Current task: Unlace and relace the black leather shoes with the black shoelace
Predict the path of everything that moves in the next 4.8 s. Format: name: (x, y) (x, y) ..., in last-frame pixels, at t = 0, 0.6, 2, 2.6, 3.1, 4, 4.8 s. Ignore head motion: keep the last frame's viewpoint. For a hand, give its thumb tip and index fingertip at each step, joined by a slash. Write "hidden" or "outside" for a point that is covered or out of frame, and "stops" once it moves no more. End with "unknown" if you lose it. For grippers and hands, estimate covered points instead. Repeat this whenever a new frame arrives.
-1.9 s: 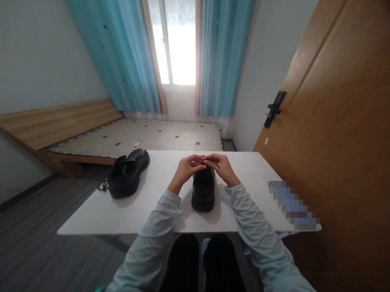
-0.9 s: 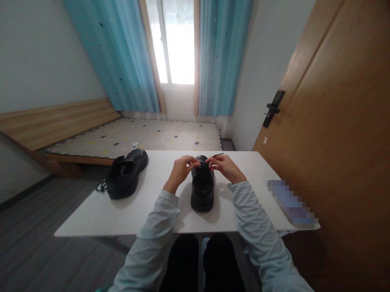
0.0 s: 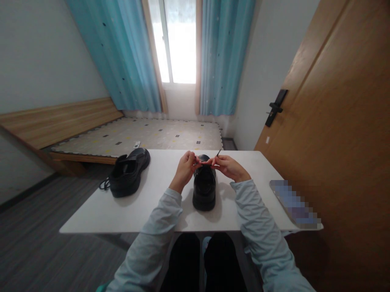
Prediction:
left hand: (195, 151)/(195, 158) (192, 150)/(191, 159) (202, 162)/(197, 161) (201, 167)/(201, 166) (198, 170)/(202, 169) (196, 166)/(200, 171) (203, 164)/(204, 164)
right hand: (214, 158)/(214, 165) (217, 160)/(221, 167) (216, 157)/(211, 158) (209, 170)/(211, 171) (211, 175)/(213, 178) (213, 169)/(208, 167) (210, 167)/(206, 164)

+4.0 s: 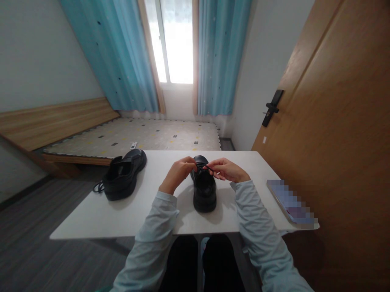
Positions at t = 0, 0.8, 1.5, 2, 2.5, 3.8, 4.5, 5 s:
left hand: (193, 167)/(197, 172) (200, 166)/(201, 166) (202, 167)/(202, 167) (201, 170)/(201, 170) (200, 172)/(200, 173) (193, 171)/(192, 174) (193, 174)/(190, 176) (191, 163)/(191, 167)
right hand: (210, 170)/(204, 169) (206, 169)/(203, 165) (204, 169)/(200, 166) (203, 170)/(199, 168) (203, 172)/(204, 171) (209, 174)/(211, 172) (210, 177)/(213, 174) (204, 176)/(206, 174)

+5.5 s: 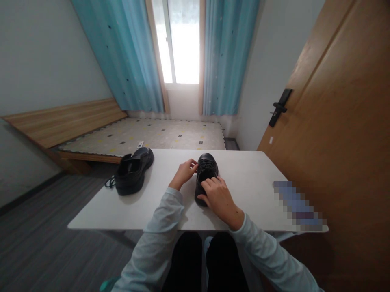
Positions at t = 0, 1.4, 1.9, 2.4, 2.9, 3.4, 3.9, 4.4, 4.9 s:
black leather shoe: (207, 174) (241, 158) (247, 157) (250, 160) stops
black leather shoe: (133, 171) (133, 171) (133, 171) (133, 171) (137, 164) (150, 163) (191, 165) (206, 172) (207, 172)
black shoelace: (207, 165) (243, 150) (249, 149) stops
left hand: (198, 166)/(198, 166) (196, 168)/(198, 169) (196, 170)/(198, 171) (185, 166)/(183, 165) (139, 176)/(137, 167) (149, 168)/(153, 163) (192, 172)/(196, 168) (214, 183)/(216, 178) (215, 191)/(222, 182)
right hand: (200, 195)/(202, 188) (242, 164)/(242, 161) (250, 163)/(250, 160) (211, 170)/(210, 167) (207, 174)/(204, 173) (205, 175)/(203, 175) (211, 167)/(210, 165) (214, 165)/(214, 159) (214, 166)/(213, 163)

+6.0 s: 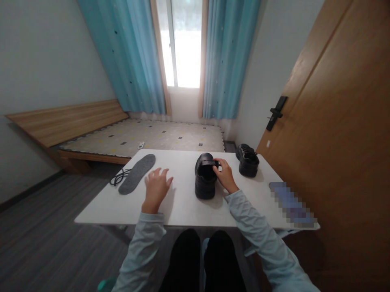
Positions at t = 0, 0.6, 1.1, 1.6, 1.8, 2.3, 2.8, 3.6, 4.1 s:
black leather shoe: (205, 176) (205, 177) (206, 176) (206, 176) (206, 176) (200, 172) (202, 192) (201, 189) (211, 158)
gray insole: (137, 174) (166, 177) (185, 174) (182, 167) (186, 160) (213, 173) (217, 183) (214, 191) (209, 199)
left hand: (170, 177)/(168, 170) (179, 191)/(184, 188) (186, 196)/(191, 191) (176, 173)/(178, 171) (178, 163)/(179, 158) (212, 190)/(217, 183) (218, 186)/(218, 177) (201, 160)/(205, 158) (205, 161)/(210, 160)

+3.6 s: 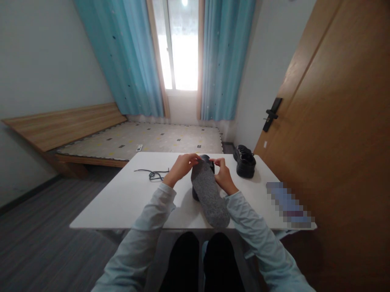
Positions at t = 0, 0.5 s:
black leather shoe: (196, 191) (207, 160)
gray insole: (209, 193) (204, 201)
right hand: (207, 171)/(212, 163) (210, 171)/(204, 168)

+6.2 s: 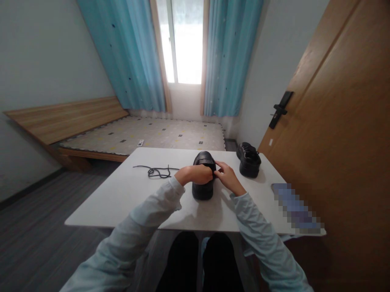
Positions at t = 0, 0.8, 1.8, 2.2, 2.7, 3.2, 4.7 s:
left hand: (208, 178)/(205, 184) (209, 194)/(206, 183) (173, 156)/(171, 157) (168, 166)/(166, 164) (191, 157)/(192, 156) (196, 162)/(199, 161) (196, 160)/(196, 160)
right hand: (216, 172)/(211, 160) (215, 172)/(212, 160) (210, 161)/(204, 158) (210, 162)/(204, 158) (203, 160)/(200, 160) (199, 158)/(201, 157) (204, 161)/(201, 159)

